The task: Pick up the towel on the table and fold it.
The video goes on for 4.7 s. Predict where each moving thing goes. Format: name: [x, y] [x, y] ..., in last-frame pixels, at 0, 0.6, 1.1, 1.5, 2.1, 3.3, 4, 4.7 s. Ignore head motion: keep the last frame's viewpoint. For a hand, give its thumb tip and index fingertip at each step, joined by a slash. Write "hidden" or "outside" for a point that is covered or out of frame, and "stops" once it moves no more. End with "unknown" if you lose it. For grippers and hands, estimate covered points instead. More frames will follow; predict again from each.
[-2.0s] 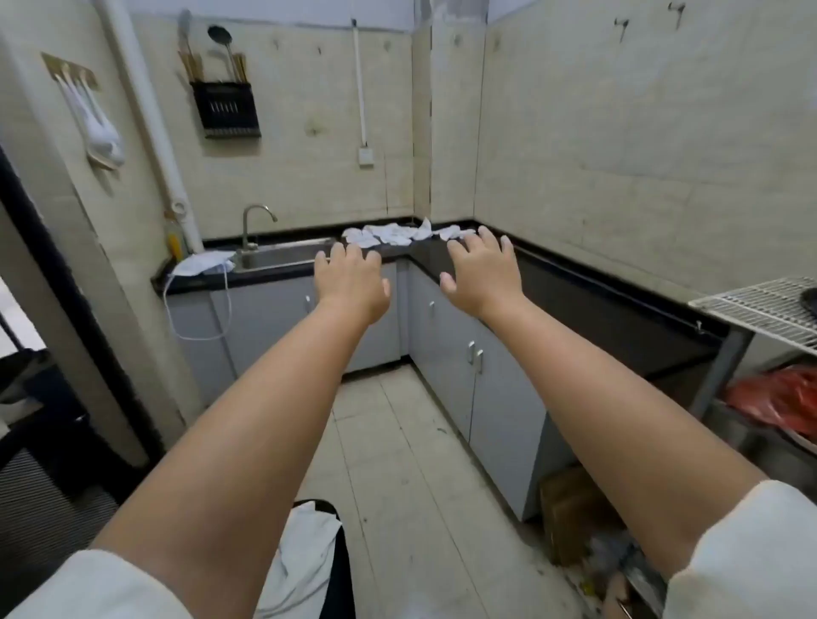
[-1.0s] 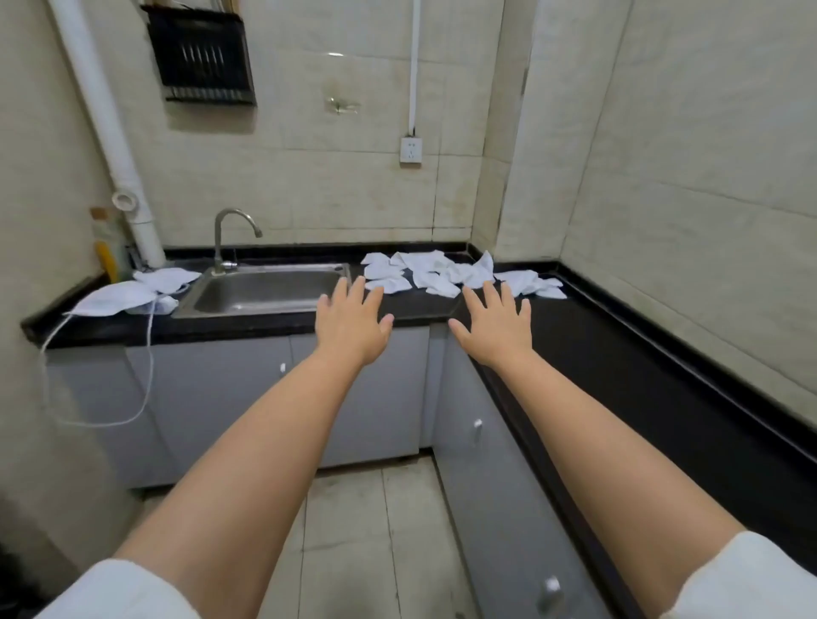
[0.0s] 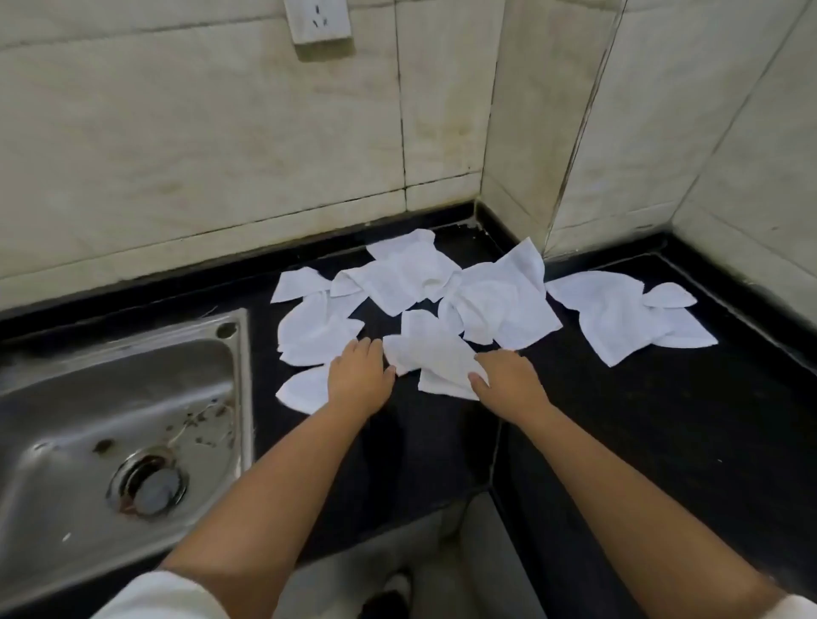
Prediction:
small white towel: [431, 354] [424, 345] [583, 352] outside outside outside outside [746, 609]
left hand: [391, 361]/[376, 338] [388, 323]/[385, 337] [579, 282]/[576, 292] [815, 440]/[809, 443] [716, 563]/[708, 559] [813, 535]/[791, 526] outside/[747, 576] [694, 543]/[686, 494]
right hand: [471, 372]/[477, 362] [462, 342]/[465, 353] [693, 337]/[693, 350] outside outside outside outside outside

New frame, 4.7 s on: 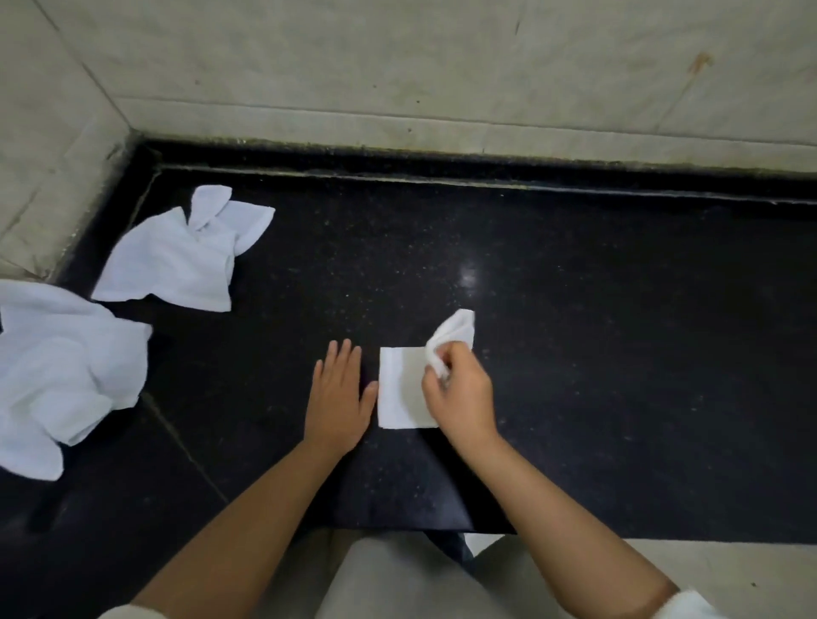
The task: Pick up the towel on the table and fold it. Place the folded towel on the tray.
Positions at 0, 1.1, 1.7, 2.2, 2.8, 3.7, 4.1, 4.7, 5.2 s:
small white towel: [419, 380] [417, 380] outside outside outside outside outside hidden hidden
left hand: [373, 381]/[352, 342] [414, 437]/[400, 426] [810, 433]/[774, 426] outside outside outside outside outside unknown
right hand: [434, 369]/[430, 370] [460, 435]/[450, 428] outside outside outside outside outside outside outside

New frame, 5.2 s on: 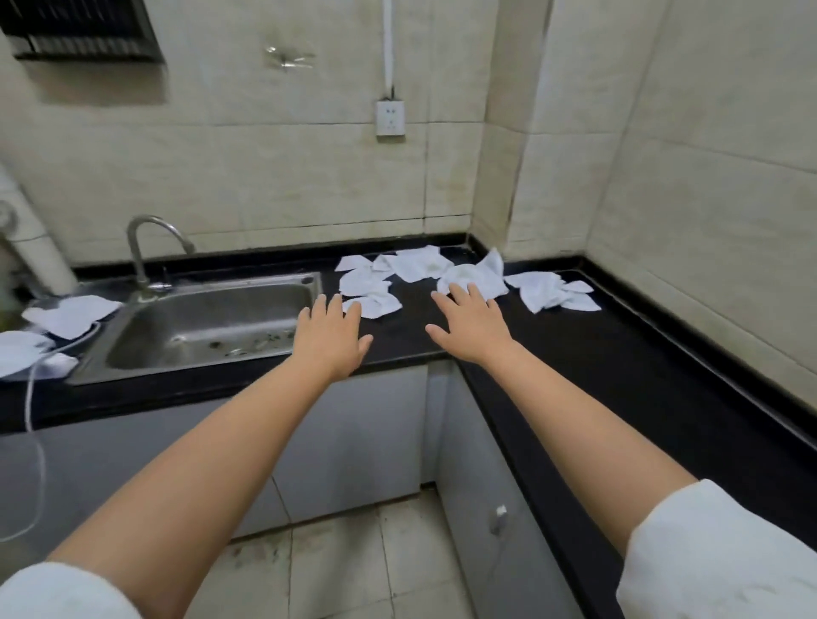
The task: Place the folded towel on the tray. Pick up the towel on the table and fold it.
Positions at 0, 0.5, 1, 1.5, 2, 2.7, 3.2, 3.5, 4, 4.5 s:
small white towel: [373, 305] [373, 305] [374, 310] [393, 285] [563, 290] [549, 396] [553, 408] [551, 410] [609, 357] [567, 400]
left hand: [370, 332]/[352, 300] [340, 278]/[333, 263] [362, 297]/[363, 294] [386, 260]/[379, 269] [534, 267]/[529, 277] [533, 355]/[524, 361] [547, 356]/[548, 362] [545, 357]/[547, 362] [557, 329]/[547, 333] [549, 362]/[553, 366]
right hand: [428, 324]/[435, 290] [381, 283]/[387, 267] [395, 301]/[396, 305] [427, 271]/[427, 275] [593, 295]/[592, 298] [599, 425]/[595, 427] [615, 426]/[614, 431] [608, 427]/[613, 425] [638, 395]/[636, 402] [594, 436]/[605, 454]

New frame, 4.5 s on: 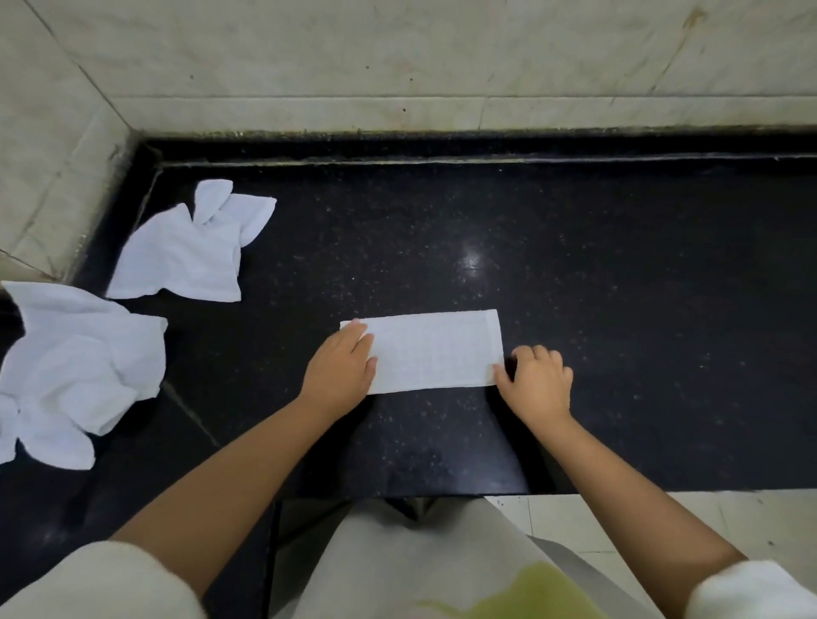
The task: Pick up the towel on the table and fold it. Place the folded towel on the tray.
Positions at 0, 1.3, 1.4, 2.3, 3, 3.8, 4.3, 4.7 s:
small white towel: [425, 351] [378, 350] [372, 347] [378, 353] [679, 451] outside outside outside
left hand: [374, 350]/[367, 338] [297, 390]/[281, 375] [296, 394]/[281, 385] [371, 407]/[365, 395] [604, 423]/[616, 416] outside outside outside
right hand: [501, 360]/[515, 358] [366, 389]/[361, 384] [357, 366]/[356, 365] [432, 409]/[412, 391] [712, 435]/[692, 419] outside outside outside

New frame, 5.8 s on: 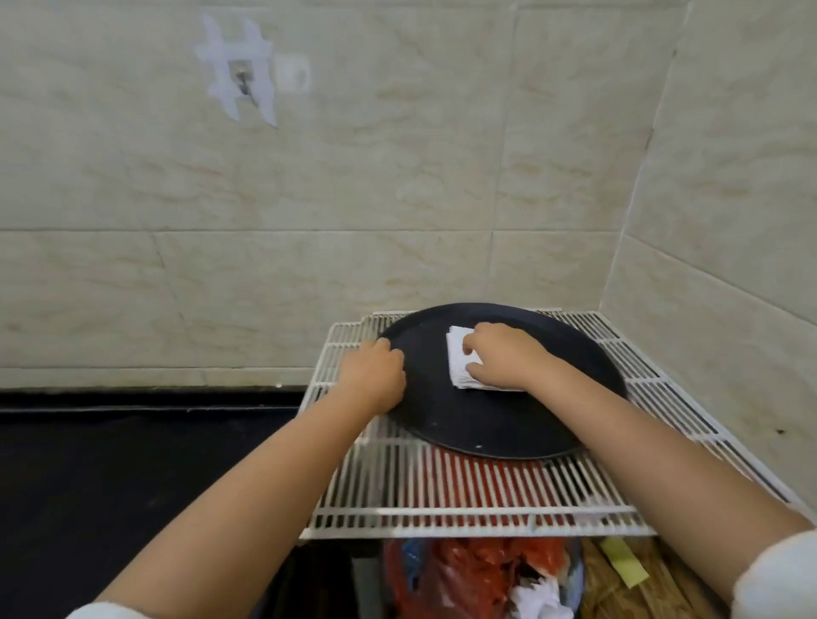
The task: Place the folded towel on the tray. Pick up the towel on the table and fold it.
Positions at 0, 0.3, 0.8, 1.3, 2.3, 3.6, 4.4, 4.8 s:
small white towel: [467, 356] [447, 379] hidden hidden hidden hidden hidden hidden
left hand: [402, 363]/[394, 353] [31, 418]/[33, 397] unknown
right hand: [470, 360]/[468, 350] [135, 384]/[155, 350] outside unknown

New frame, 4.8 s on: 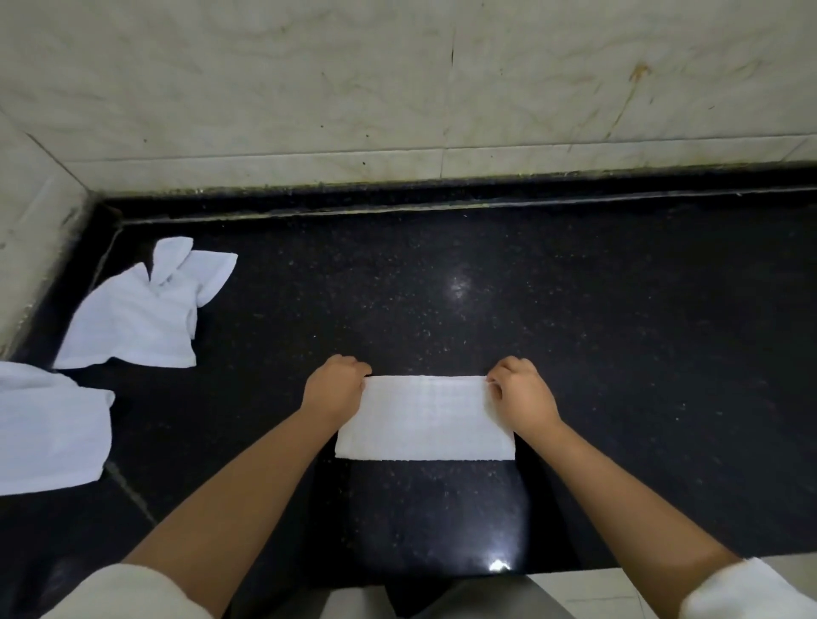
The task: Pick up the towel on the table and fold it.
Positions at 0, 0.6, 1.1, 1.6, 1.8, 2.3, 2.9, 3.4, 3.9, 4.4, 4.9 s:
small white towel: [426, 417] [415, 342] [415, 404] [420, 404] [420, 404] [358, 403] [369, 405] [375, 404] [370, 415] [371, 420] [393, 408]
left hand: [359, 370]/[367, 362] [336, 321]/[341, 318] [307, 494]/[339, 450] [383, 409]/[365, 367] [383, 407]/[366, 365] [289, 411]/[264, 381] [262, 440]/[253, 399] [270, 433]/[252, 400] [272, 432]/[249, 399] [317, 467]/[320, 440] [366, 448]/[372, 444]
right hand: [500, 375]/[490, 372] [512, 330]/[499, 315] [510, 477]/[492, 447] [495, 426]/[511, 431] [497, 427]/[502, 430] [364, 395]/[362, 394] [347, 429]/[347, 430] [345, 459]/[336, 445] [338, 468]/[336, 457] [420, 458]/[398, 437] [435, 443]/[425, 436]

